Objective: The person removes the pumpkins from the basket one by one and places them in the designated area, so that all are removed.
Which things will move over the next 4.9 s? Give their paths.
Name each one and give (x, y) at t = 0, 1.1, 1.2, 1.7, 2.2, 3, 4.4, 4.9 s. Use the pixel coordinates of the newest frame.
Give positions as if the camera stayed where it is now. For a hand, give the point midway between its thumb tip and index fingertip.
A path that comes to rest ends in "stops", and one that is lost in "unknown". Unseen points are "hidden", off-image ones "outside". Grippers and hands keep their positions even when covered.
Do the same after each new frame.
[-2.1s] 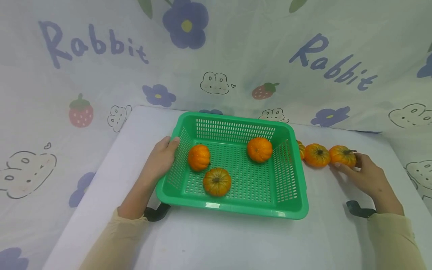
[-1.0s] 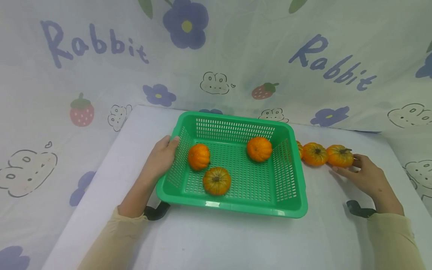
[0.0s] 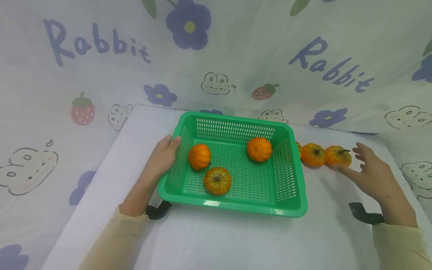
small orange pumpkin with green streaks: (259, 149) (259, 149) (259, 149) (259, 149) (258, 149) (244, 148) (251, 148) (253, 147)
right hand: (347, 155) (249, 148) (247, 147) (259, 149) (258, 147) (247, 149) stops

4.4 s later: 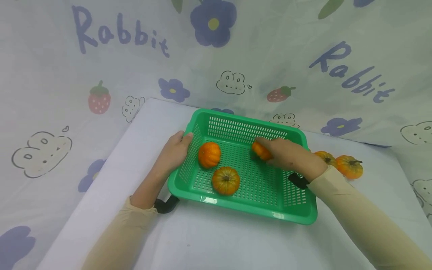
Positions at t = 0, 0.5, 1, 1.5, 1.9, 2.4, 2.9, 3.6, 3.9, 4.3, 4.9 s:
small orange pumpkin with green streaks: (263, 150) (265, 149) (266, 151) (254, 159) (253, 160) (259, 157) (262, 157) (273, 154) (282, 156) (319, 154) (335, 170)
right hand: (258, 153) (258, 153) (261, 155) (257, 163) (247, 162) (255, 161) (256, 160) (267, 155) (278, 157) (316, 156) (335, 171)

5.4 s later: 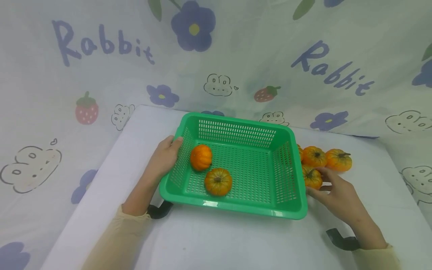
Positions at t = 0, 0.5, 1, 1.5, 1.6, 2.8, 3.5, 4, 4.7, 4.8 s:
right hand: (309, 179) (300, 180) (299, 178) (300, 178) (301, 178) (246, 155) (216, 177) (217, 181) stops

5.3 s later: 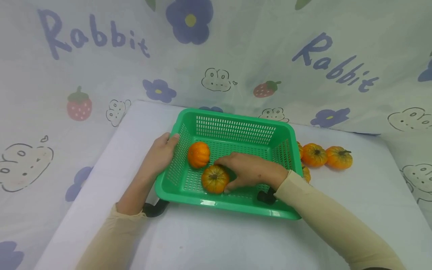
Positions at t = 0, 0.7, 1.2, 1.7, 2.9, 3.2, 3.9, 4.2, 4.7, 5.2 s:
small yellow-orange pumpkin with green streaks: (215, 179) (216, 177) (217, 176) (217, 176) (224, 160) (230, 154) (239, 151) (243, 151) (250, 153) (255, 157)
right hand: (215, 179) (215, 176) (215, 175) (215, 175) (224, 160) (229, 154) (240, 151) (244, 152) (252, 154) (257, 157)

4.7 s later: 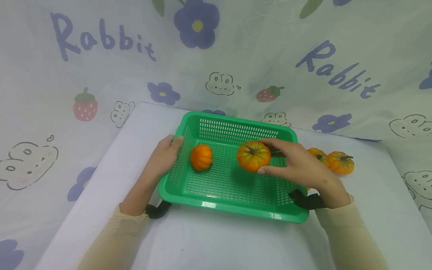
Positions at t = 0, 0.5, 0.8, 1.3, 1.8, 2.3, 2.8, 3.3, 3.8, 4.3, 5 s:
small yellow-orange pumpkin with green streaks: (254, 156) (259, 160) (265, 163) (278, 168) (290, 171) (305, 172) (319, 172) (330, 172) (333, 178) (329, 181) (326, 182)
right hand: (256, 157) (261, 160) (267, 163) (280, 168) (292, 173) (308, 174) (322, 174) (333, 173) (335, 180) (332, 184) (328, 185)

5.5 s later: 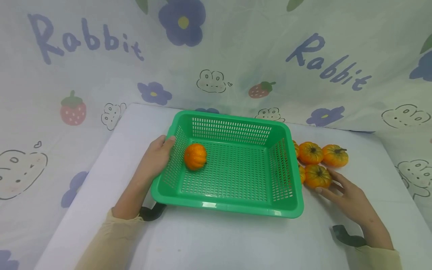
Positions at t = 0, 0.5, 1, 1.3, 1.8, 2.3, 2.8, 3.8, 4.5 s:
small ribbed orange pumpkin: (195, 157) (195, 157) (195, 157) (195, 157) (195, 157) (192, 153) (194, 152) (196, 145) (195, 148)
right hand: (321, 179) (322, 177) (317, 168) (296, 158) (227, 164) (196, 158) (195, 154) (194, 142) (195, 147)

